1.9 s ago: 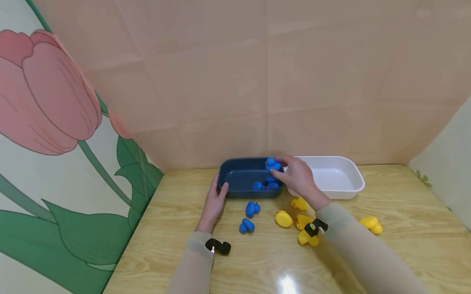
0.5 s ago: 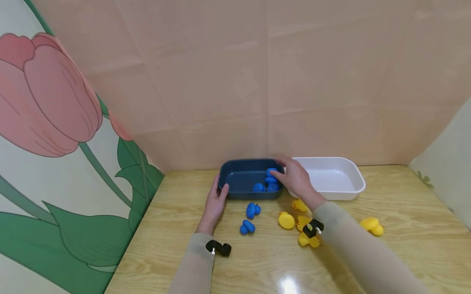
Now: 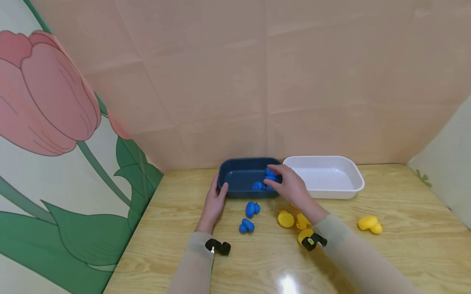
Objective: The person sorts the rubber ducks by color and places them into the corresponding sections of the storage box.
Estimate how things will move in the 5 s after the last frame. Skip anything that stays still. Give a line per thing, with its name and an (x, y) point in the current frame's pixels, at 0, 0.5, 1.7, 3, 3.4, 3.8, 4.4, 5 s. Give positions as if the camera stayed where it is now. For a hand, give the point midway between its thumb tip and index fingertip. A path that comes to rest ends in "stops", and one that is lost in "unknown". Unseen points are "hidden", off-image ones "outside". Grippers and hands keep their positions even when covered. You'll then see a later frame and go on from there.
blue rubber duck: (252, 209) (252, 209) (252, 209) (252, 209) (251, 209) (251, 205) (255, 190) (261, 175)
right hand: (275, 174) (265, 189) (259, 205) (260, 209) (260, 208) (258, 206) (262, 191) (269, 175)

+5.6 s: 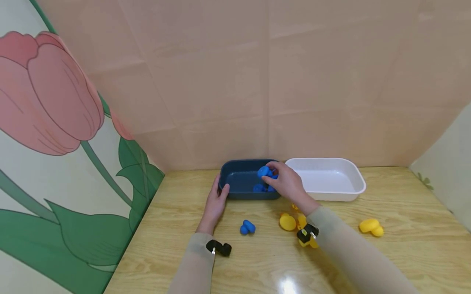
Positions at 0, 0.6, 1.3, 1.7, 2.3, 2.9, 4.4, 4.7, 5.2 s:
right hand: (274, 172) (273, 172) (269, 177) (265, 188) (256, 206) (253, 219) (254, 225) stops

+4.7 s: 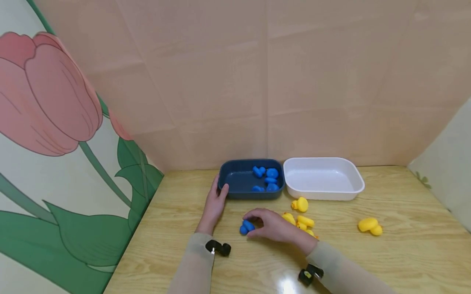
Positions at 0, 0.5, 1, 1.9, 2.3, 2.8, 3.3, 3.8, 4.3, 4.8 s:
blue rubber duck: (247, 227) (247, 228) (248, 219) (261, 182) (261, 176) (261, 177) (261, 179) (260, 180) (256, 178) (256, 178)
right hand: (253, 227) (253, 228) (253, 218) (267, 183) (268, 177) (267, 178) (268, 180) (268, 177) (273, 177) (287, 176)

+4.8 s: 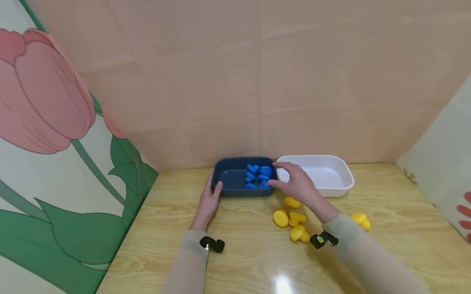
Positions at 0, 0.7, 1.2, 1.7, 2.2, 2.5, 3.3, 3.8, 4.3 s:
left hand: (225, 176) (223, 176) (229, 176) (251, 177) (278, 183) (297, 190) (347, 207) (361, 215) (371, 221)
right hand: (279, 174) (304, 174) (328, 173) (355, 172) (365, 174) (362, 175) stops

